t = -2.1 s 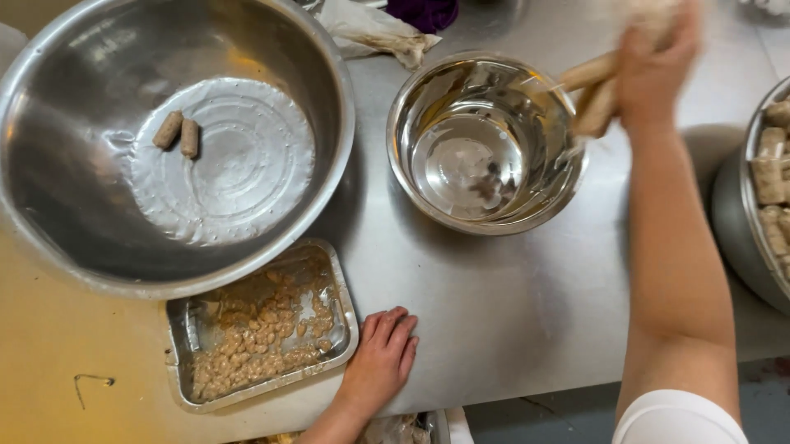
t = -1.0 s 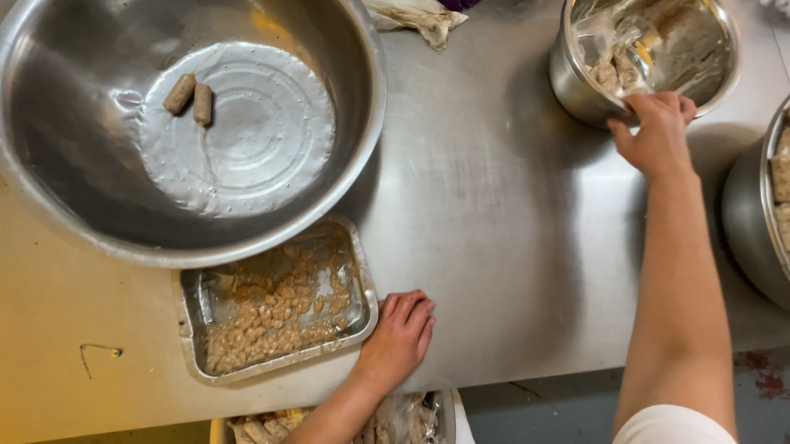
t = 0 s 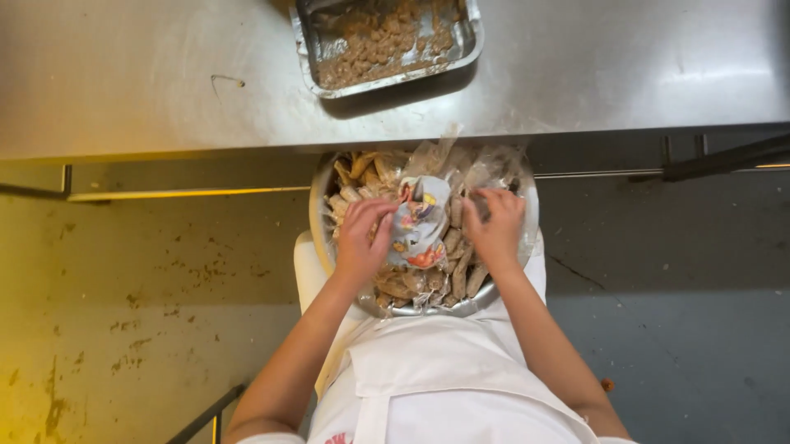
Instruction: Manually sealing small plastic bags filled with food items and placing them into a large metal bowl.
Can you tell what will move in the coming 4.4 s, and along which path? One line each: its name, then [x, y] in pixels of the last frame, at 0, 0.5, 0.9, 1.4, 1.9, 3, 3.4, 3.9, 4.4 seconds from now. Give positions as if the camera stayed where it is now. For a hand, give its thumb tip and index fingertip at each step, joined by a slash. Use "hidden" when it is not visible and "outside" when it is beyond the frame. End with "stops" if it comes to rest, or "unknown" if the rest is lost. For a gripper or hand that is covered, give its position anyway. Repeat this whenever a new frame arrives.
open safety pin: [225, 81] [225, 81] [225, 81] [225, 81] [225, 81] hidden hidden [270, 86] [232, 97]
small sausage in clear plastic bag: [476, 205] [454, 224] [444, 218] [420, 222] [418, 224] [430, 204] [424, 187] [423, 191] [403, 183]
left hand: [389, 213]/[400, 205] [448, 206]/[462, 194] [451, 213]/[462, 220] [408, 198]/[419, 224] [226, 88]/[211, 58] [390, 177]/[406, 179] [410, 185]/[406, 193] [265, 82]/[275, 77] [403, 165]/[409, 176]
right hand: [467, 204]/[476, 197] [453, 223]/[447, 225] [436, 234]/[431, 223] [437, 231]/[430, 244] [421, 243]/[413, 247] [447, 176]/[439, 176] [434, 174]/[430, 174] [435, 177]/[431, 188] [410, 183]/[412, 187]

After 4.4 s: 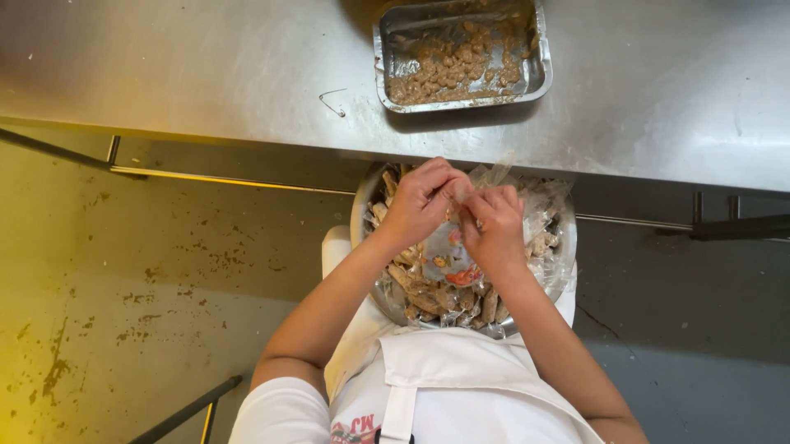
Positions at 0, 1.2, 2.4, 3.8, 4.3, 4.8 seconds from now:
small sausage in clear plastic bag: [459, 203] [457, 224] [455, 215] [474, 236] [466, 253] [469, 259]
left hand: [469, 187]/[471, 197] [459, 214]/[465, 212] [433, 199]/[448, 192] [469, 234]/[468, 232] [461, 253]/[466, 248] [467, 252]/[470, 249]
right hand: [462, 204]/[463, 208] [459, 235]/[461, 228] [482, 209]/[484, 205] [476, 230]/[475, 226] [469, 252]/[486, 247] [480, 255]/[482, 250]

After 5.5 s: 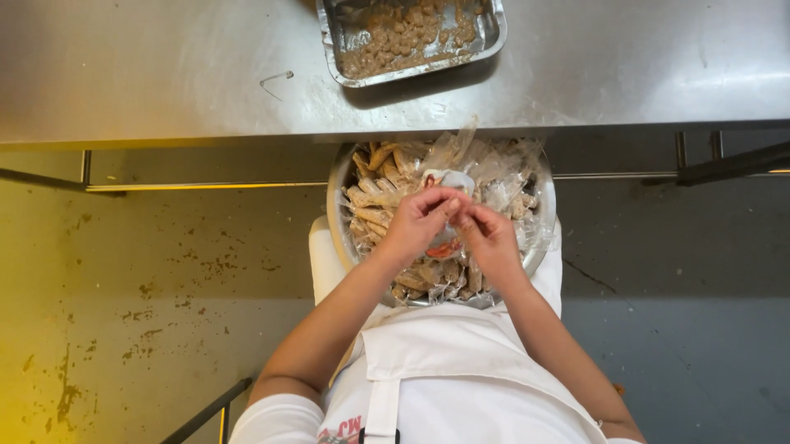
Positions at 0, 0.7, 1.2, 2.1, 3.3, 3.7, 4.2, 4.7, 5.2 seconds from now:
small sausage in clear plastic bag: hidden [506, 193] [485, 170] [446, 211] [441, 176] [446, 188] [444, 192] [434, 211] [438, 221]
left hand: [462, 199]/[469, 192] [453, 136]/[453, 101] [480, 171]/[486, 147] [288, 93]/[275, 71] [432, 181]/[424, 189] [268, 70]/[272, 63] [441, 193]/[453, 193] [427, 213]/[434, 204] [428, 234]/[431, 230]
right hand: [457, 213]/[452, 215] [502, 180]/[501, 175] [498, 158]/[487, 156] [454, 215]/[442, 225] [449, 167]/[444, 167] [453, 180]/[441, 186] [445, 173]/[439, 170] [445, 213]/[444, 206] [447, 218]/[445, 205]

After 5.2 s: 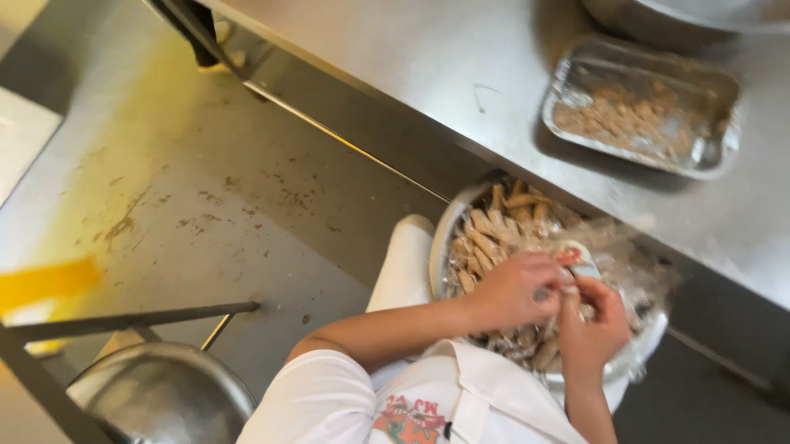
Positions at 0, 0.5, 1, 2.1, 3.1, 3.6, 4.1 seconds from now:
light blue patterned cloth: [570, 274] [570, 274] [569, 287] [624, 306] [588, 301] stops
small sausage in clear plastic bag: [565, 286] [553, 302] [580, 321] hidden hidden hidden hidden
small sausage in clear plastic bag: hidden hidden hidden [606, 290] [654, 293] [610, 271] [589, 295]
left hand: [553, 292]/[557, 290] [548, 299]/[552, 294] [580, 267]/[582, 260] [611, 329]/[636, 280] [677, 300]/[686, 303] [624, 241]/[628, 259] [475, 112]/[483, 82]
right hand: [570, 289]/[578, 277] [557, 302]/[559, 300] [601, 303]/[588, 297] [636, 296]/[628, 286] [627, 294]/[626, 268] [612, 287]/[585, 290] [595, 291]/[585, 287]

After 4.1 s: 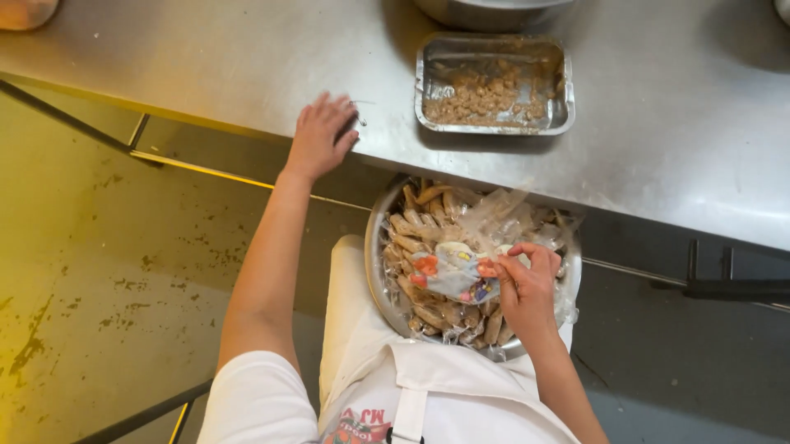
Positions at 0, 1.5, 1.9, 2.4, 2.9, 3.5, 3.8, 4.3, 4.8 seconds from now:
open safety pin: [359, 111] hidden [374, 94] [366, 102] stops
light blue patterned cloth: [454, 273] [454, 273] [454, 273] [454, 273] [454, 273] [454, 273] [454, 273] [454, 273] [487, 272]
small sausage in clear plastic bag: [496, 265] [515, 236] [501, 237] [493, 220] [485, 248] [475, 261] [473, 265] [479, 282] [482, 274]
left hand: [354, 129]/[352, 101] [511, 236]/[521, 237] [374, 105]/[370, 97] [499, 245]/[509, 254] [481, 246]/[486, 236] [470, 258]/[470, 254] [469, 268]/[474, 261] [478, 248]/[481, 243] [490, 280]/[493, 260]
right hand: [500, 260]/[492, 259] [518, 230]/[515, 227] [509, 235]/[505, 234] [517, 220]/[515, 217] [485, 246]/[487, 240] [476, 260]/[486, 254] [475, 267]/[475, 269] [490, 269]/[483, 266] [488, 274]/[484, 274]

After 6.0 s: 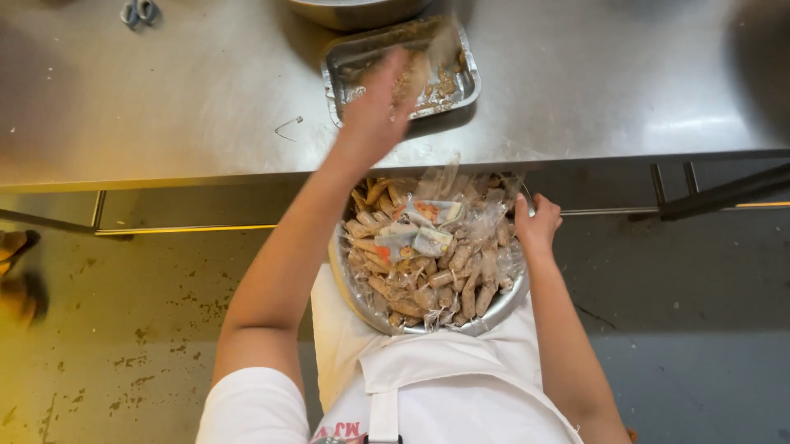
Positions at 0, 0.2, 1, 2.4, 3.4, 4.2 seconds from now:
open safety pin: [286, 127] [286, 127] [286, 127] hidden [282, 115] [246, 154]
small sausage in clear plastic bag: hidden hidden [426, 215] [430, 217] [415, 214] [379, 270]
left hand: [417, 128]/[411, 105] [445, 184]/[449, 161] [422, 220]/[418, 197] [362, 201]/[374, 197] [290, 122]/[293, 109] [368, 250]/[377, 269]
right hand: [517, 200]/[527, 198] [511, 196]/[517, 196] [434, 221]/[425, 218] [456, 201]/[445, 199] [418, 225]/[404, 227] [393, 278]/[379, 280]

